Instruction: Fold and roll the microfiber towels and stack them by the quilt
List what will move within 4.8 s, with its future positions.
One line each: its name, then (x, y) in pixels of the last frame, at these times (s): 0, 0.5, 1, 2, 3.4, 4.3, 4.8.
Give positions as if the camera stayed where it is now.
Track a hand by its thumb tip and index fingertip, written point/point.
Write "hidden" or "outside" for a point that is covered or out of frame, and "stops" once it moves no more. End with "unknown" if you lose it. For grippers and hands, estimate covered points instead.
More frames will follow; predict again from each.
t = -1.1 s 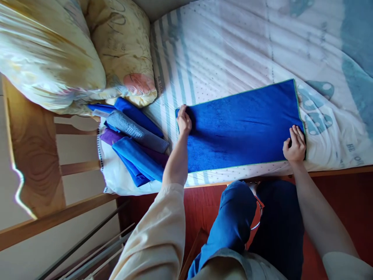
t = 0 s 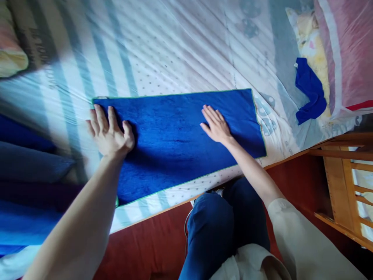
left hand: (130, 123)/(107, 105) (132, 125)/(107, 102) (142, 144)/(119, 127) (145, 185)/(130, 170) unknown
right hand: (201, 122)/(200, 109) (226, 100)/(228, 88) (247, 116)/(248, 104) (254, 144)/(254, 131) unknown

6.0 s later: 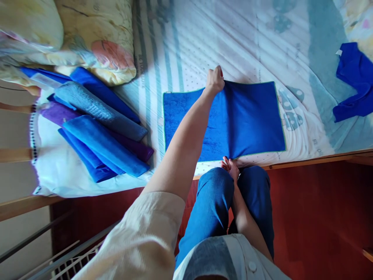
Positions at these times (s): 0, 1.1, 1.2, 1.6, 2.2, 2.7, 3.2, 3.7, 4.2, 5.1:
blue microfiber towel with green trim: (226, 121) (235, 94) (242, 94) (263, 52) hidden (206, 138) (179, 94) (205, 126) (208, 136) (208, 135)
left hand: (227, 76)/(224, 74) outside unknown
right hand: (226, 157)/(227, 159) (335, 133)/(311, 131) outside/(364, 113) unknown

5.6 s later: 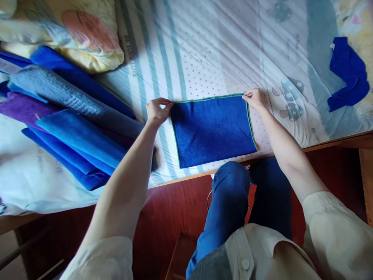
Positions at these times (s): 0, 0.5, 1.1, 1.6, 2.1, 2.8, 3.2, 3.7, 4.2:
blue microfiber towel with green trim: (213, 130) (212, 127) (212, 122) (211, 120) (211, 120) (211, 120) (215, 122) stops
left hand: (171, 104)/(172, 103) (167, 101)/(166, 100) (173, 98)/(167, 89) (208, 119)/(200, 104) (211, 140)/(204, 125) (192, 154)/(182, 140) (186, 166)/(182, 151) (182, 155)/(190, 147) (180, 153)/(181, 149)
right hand: (239, 94)/(242, 96) (243, 90)/(245, 90) (242, 89)/(242, 85) (221, 116)/(220, 101) (222, 138)/(221, 123) (243, 143)/(242, 128) (255, 149)/(249, 139) (252, 144)/(243, 136) (252, 142)/(249, 140)

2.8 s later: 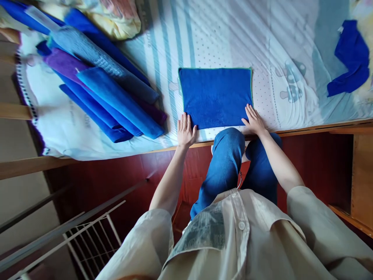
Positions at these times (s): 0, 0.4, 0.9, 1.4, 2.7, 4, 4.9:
blue microfiber towel with green trim: (217, 97) (219, 99) (217, 98) (218, 101) (217, 106) stops
left hand: (197, 125)/(189, 113) (191, 136)/(189, 123) (188, 126)/(196, 121) (187, 123)/(188, 120) (184, 124)/(185, 126) (184, 122)/(184, 125) (185, 127)/(184, 121)
right hand: (243, 120)/(243, 106) (253, 126)/(249, 117) (252, 123)/(244, 115) (251, 120)/(249, 118) (247, 117)/(252, 122) (249, 118)/(248, 121) (253, 119)/(253, 116)

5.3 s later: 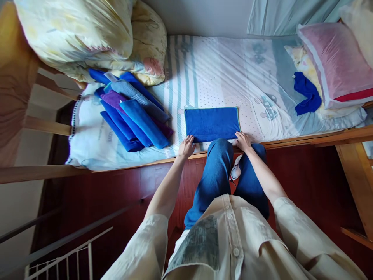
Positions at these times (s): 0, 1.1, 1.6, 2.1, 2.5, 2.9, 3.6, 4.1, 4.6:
left hand: (194, 144)/(196, 136) (188, 138)/(188, 137) (186, 140)/(184, 140) (186, 140)/(184, 140) (186, 140)/(184, 140) (188, 142)/(189, 136) (188, 143)/(193, 136) (186, 143)/(190, 137) (184, 140)/(185, 138)
right hand: (237, 139)/(234, 133) (238, 132)/(237, 131) (235, 134)/(244, 135) (236, 135)/(243, 135) (236, 135)/(242, 135) (240, 133)/(236, 129) (240, 136)/(234, 133) (241, 137)/(234, 133) (237, 135)/(237, 133)

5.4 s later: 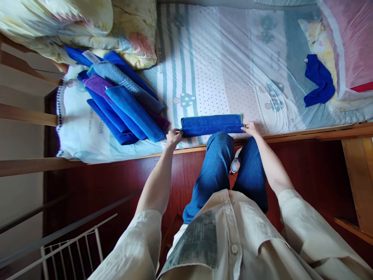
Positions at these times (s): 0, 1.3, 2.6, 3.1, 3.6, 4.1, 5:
blue microfiber towel with green trim: (212, 125) (211, 124) (210, 128) (211, 129) (211, 129) (211, 129) (185, 109)
right hand: (237, 127)/(242, 128) (238, 132)/(232, 124) (239, 124)/(242, 128) (239, 125)/(240, 129) (242, 125)/(241, 122) (200, 124)/(195, 115) (164, 105)/(168, 96)

